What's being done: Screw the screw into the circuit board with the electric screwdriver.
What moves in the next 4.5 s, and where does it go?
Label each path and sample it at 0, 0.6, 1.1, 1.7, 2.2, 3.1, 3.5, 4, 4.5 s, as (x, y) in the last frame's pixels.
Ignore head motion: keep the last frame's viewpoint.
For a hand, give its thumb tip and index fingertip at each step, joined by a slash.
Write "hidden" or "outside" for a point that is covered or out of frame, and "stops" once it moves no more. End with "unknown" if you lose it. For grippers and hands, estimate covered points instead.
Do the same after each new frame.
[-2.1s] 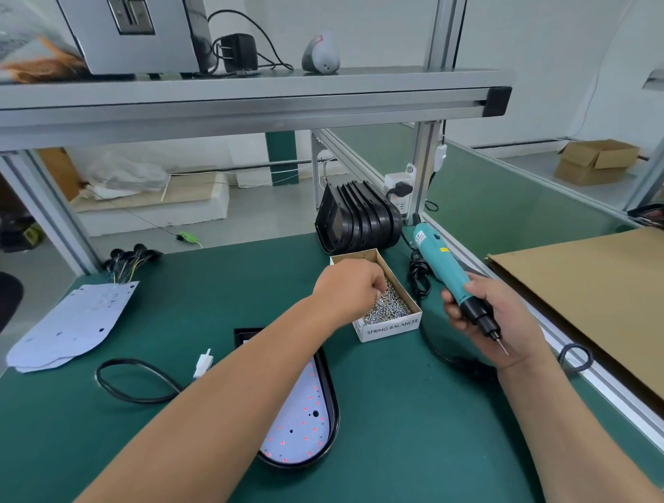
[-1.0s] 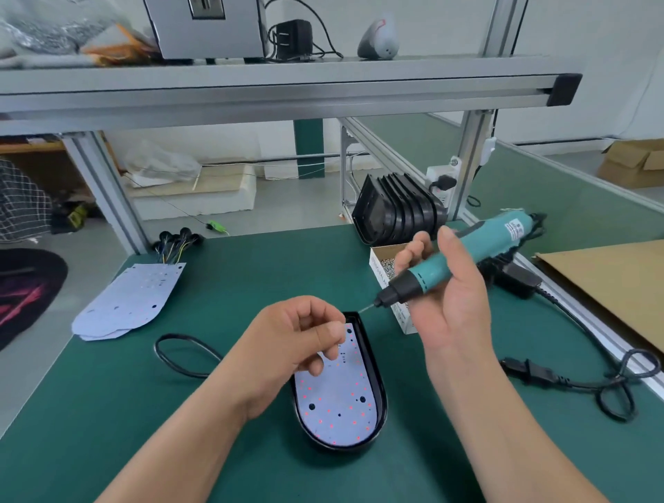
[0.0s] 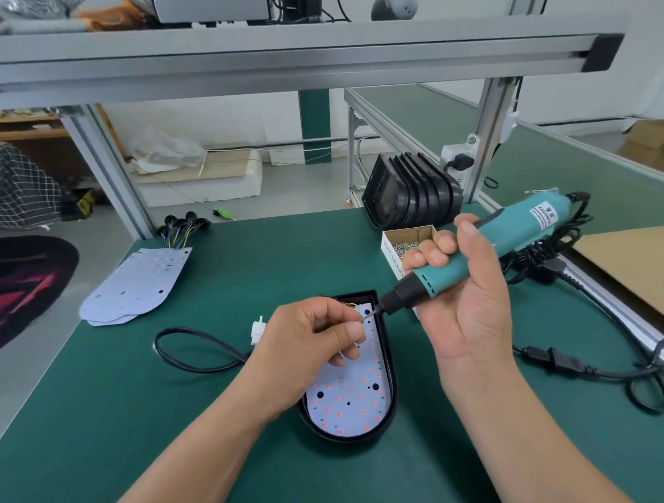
teal electric screwdriver: (477, 247) (471, 251) (469, 257) (469, 260) (459, 278) (420, 284) (412, 292) (449, 275) (493, 265)
small silver screw: (362, 320) (361, 317) (362, 319) (359, 321) (369, 370) (356, 398) (353, 400) (361, 400) (361, 400)
left hand: (354, 329)/(355, 328) (357, 322)/(359, 314) (359, 324)/(362, 315) (364, 330)/(360, 299) (334, 334)/(348, 326) (338, 335)/(349, 342) (336, 334)/(340, 349) (340, 331)/(350, 336) (366, 330)/(366, 317)
right hand: (451, 226)/(457, 224) (449, 227)/(448, 232) (454, 228)/(449, 237) (460, 227)/(451, 238) (427, 259)/(433, 261) (369, 311)/(370, 294) (348, 335)/(352, 311) (395, 283)/(396, 266) (472, 237)/(475, 241)

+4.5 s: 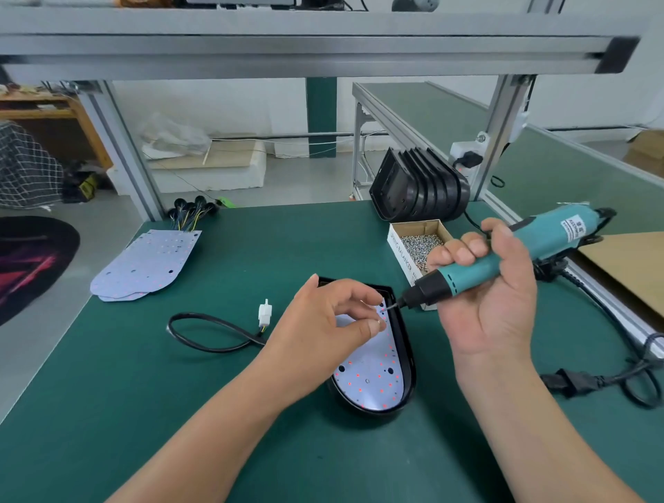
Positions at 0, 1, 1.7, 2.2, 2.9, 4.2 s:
teal electric screwdriver: (502, 255) (484, 261) (493, 251) (484, 243) (478, 239) (466, 233)
left hand: (375, 314)/(376, 301) (372, 314)/(376, 300) (339, 309)/(324, 267) (334, 315)/(327, 271) (333, 315)/(332, 272) (333, 317)/(336, 277)
right hand: (483, 227)/(485, 231) (461, 234)/(463, 241) (458, 233)/(468, 237) (439, 235)/(449, 235) (427, 238)/(434, 234) (413, 240)/(422, 235)

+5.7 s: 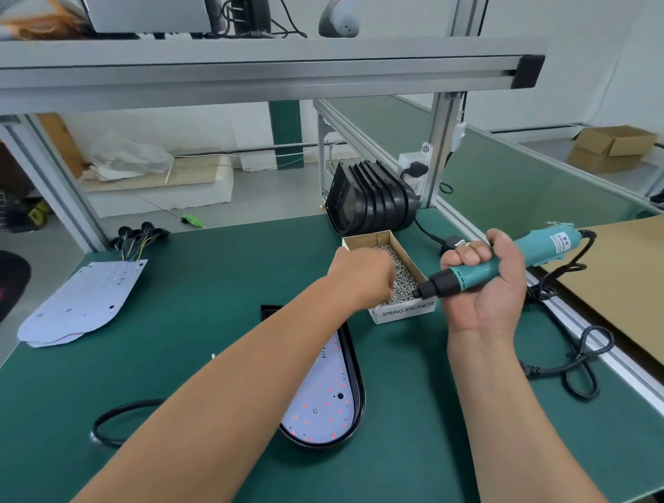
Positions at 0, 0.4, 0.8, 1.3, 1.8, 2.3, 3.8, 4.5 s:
teal electric screwdriver: (500, 260) (499, 259) (441, 261) (413, 266) stops
left hand: (383, 288)/(381, 288) (382, 269)/(383, 275) (314, 326)/(315, 337) (296, 337)/(307, 343) (297, 337)/(310, 342) (297, 338)/(311, 348) (303, 343)/(297, 337) (302, 341)/(295, 337)
right hand: (487, 234)/(489, 238) (485, 232)/(487, 237) (425, 230)/(422, 237) (395, 236)/(391, 246) (394, 237)/(390, 247) (391, 240)/(390, 247) (393, 240)/(390, 245) (389, 242)/(384, 244)

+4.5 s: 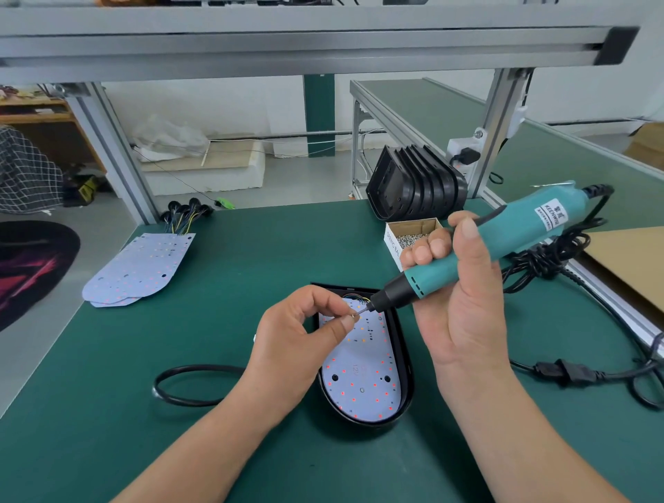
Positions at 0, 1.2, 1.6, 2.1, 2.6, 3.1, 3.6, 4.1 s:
teal electric screwdriver: (483, 245) (452, 249) (437, 244) (428, 239) (405, 235) (483, 229) (543, 275) (503, 292)
black casing with circuit board and cable: (362, 356) (364, 359) (367, 362) (368, 361) (368, 364) (365, 357) (341, 346) (264, 324)
small silver screw: (356, 316) (345, 311) (332, 314) (326, 318) (323, 323) hidden hidden hidden
left hand: (352, 319)/(347, 314) (333, 333)/(323, 288) (334, 335)/(336, 294) (333, 333)/(337, 294) (334, 337)/(342, 301) (331, 332)/(338, 290) (305, 298)/(320, 276) (292, 283)/(318, 277)
right hand: (455, 223)/(450, 224) (430, 222)/(430, 230) (411, 222)/(416, 230) (385, 228)/(392, 221) (356, 249)/(354, 222) (467, 205)/(451, 211) (518, 251)/(524, 253) (486, 308)/(500, 284)

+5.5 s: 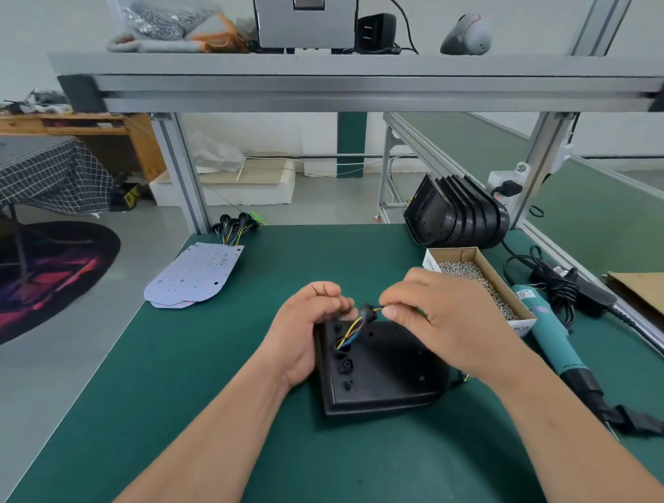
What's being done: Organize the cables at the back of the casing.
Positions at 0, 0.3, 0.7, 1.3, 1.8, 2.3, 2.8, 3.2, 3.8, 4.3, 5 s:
black casing with circuit board and cable: (382, 365) (388, 378) (388, 380) (385, 385) (385, 384) (384, 383) (380, 389) (379, 388) (376, 390) (378, 390) (385, 371)
left hand: (342, 307)/(341, 298) (359, 300)/(375, 297) (371, 323)/(380, 317) (358, 347)/(376, 340) (358, 354)/(375, 352) (344, 351)/(365, 339) (350, 367)/(363, 367) (345, 368)/(366, 359) (316, 368)/(339, 352) (321, 361)/(345, 346) (323, 332)/(326, 341)
right hand: (386, 305)/(384, 305) (380, 312)/(387, 311) (387, 298)/(399, 306) (385, 304)/(395, 312) (392, 300)/(400, 310) (386, 302)/(392, 307) (374, 316)/(379, 329) (378, 326)/(382, 333) (358, 368)/(349, 358) (353, 353)/(361, 354) (362, 337)/(355, 314)

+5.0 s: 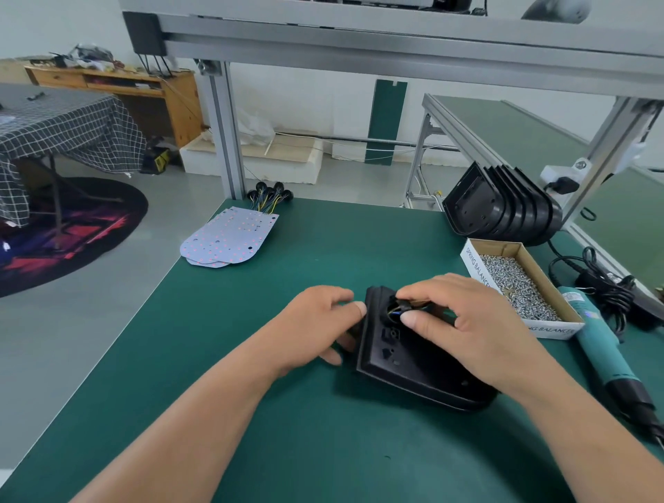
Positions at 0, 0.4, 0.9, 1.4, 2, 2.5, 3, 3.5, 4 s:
black casing with circuit board and cable: (423, 353) (420, 357) (419, 357) (416, 361) (413, 360) (416, 359) (403, 343) (434, 297) (420, 312)
left hand: (359, 307)/(360, 317) (378, 309)/(379, 320) (379, 307)/(380, 320) (378, 308)/(378, 323) (376, 306)/(376, 320) (393, 322)/(385, 321) (380, 303)/(375, 321) (375, 300)/(373, 296) (387, 328)/(378, 299)
right hand: (406, 315)/(398, 291) (399, 316)/(400, 306) (399, 317)/(390, 301) (396, 319)/(396, 309) (386, 320)/(388, 319) (409, 324)/(391, 294) (419, 430)/(421, 282) (465, 299)/(444, 269) (452, 311)/(464, 326)

